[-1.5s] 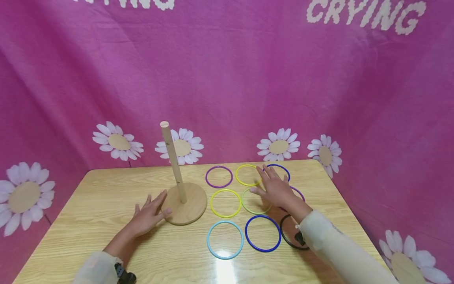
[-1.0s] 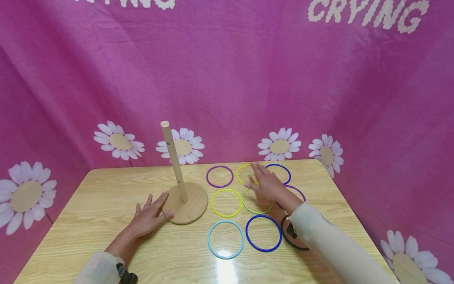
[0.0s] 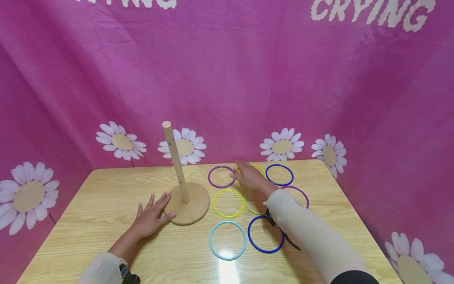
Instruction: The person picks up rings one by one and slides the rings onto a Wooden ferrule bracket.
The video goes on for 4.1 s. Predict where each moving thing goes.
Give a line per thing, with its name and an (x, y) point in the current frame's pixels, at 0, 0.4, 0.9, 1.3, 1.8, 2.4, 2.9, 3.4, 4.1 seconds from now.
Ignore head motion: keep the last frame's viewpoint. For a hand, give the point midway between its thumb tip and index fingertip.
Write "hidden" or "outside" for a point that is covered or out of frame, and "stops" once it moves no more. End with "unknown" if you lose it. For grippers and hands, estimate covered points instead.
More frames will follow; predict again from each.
purple plastic ring: (221, 177) (221, 177) (221, 177) (222, 177) (220, 178) (220, 177) (220, 174) (217, 173) (211, 165)
right hand: (236, 166) (230, 165) (227, 164) (227, 166) (227, 167) (228, 167) (228, 165) (225, 162) (221, 154)

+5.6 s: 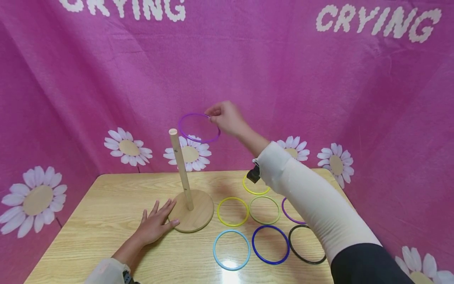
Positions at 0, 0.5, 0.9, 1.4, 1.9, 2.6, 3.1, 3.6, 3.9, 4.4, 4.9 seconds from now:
purple plastic ring: (199, 128) (185, 126) (181, 142) (183, 159) (185, 174) (190, 195) (194, 204) (194, 207) stops
right hand: (211, 119) (198, 117) (194, 130) (195, 146) (197, 160) (202, 180) (205, 189) (205, 193) (205, 193) (204, 194) (212, 189)

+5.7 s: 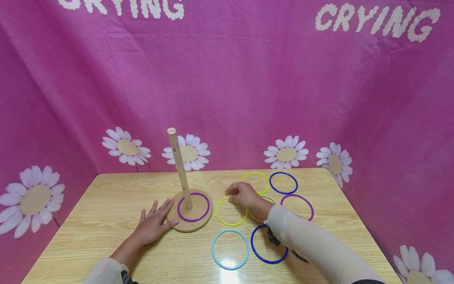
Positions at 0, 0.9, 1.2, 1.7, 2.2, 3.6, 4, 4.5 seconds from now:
yellow plastic ring: (231, 211) (232, 210) (231, 209) (229, 205) (226, 188) (203, 130) (188, 127) (181, 142)
right hand: (230, 195) (231, 195) (231, 195) (231, 191) (229, 175) (211, 121) (199, 117) (194, 131)

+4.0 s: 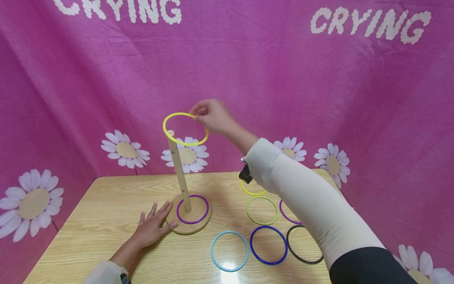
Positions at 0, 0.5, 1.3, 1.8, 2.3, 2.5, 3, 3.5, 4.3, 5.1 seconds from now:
yellow plastic ring: (186, 129) (180, 144) (184, 172) (188, 190) (191, 203) (192, 206) stops
right hand: (197, 119) (193, 133) (197, 158) (200, 176) (204, 188) (206, 191) (207, 195) (206, 195) (212, 198) (226, 220)

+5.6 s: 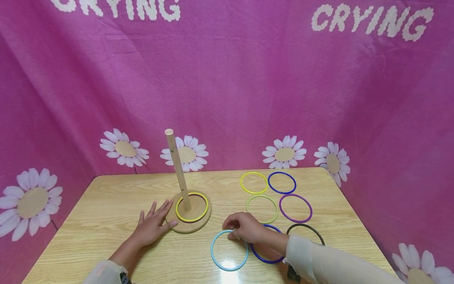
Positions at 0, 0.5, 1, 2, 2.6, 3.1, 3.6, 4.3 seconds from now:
light blue plastic ring: (230, 250) (230, 250) (228, 249) (218, 213) (203, 181) (184, 156) (177, 143) (183, 167)
right hand: (228, 229) (230, 229) (230, 227) (223, 195) (212, 163) (197, 138) (192, 129) (199, 155)

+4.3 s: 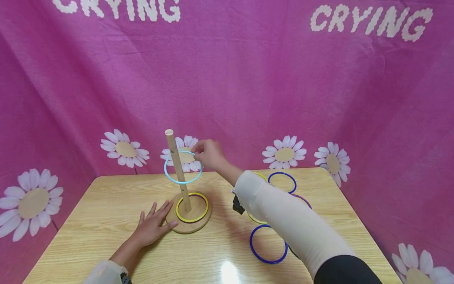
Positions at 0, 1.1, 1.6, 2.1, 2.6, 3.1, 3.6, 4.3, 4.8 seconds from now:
light blue plastic ring: (183, 167) (192, 205) stops
right hand: (199, 155) (206, 190) (208, 193) (208, 194) (214, 189) (231, 183) (250, 175) (258, 170) (259, 172)

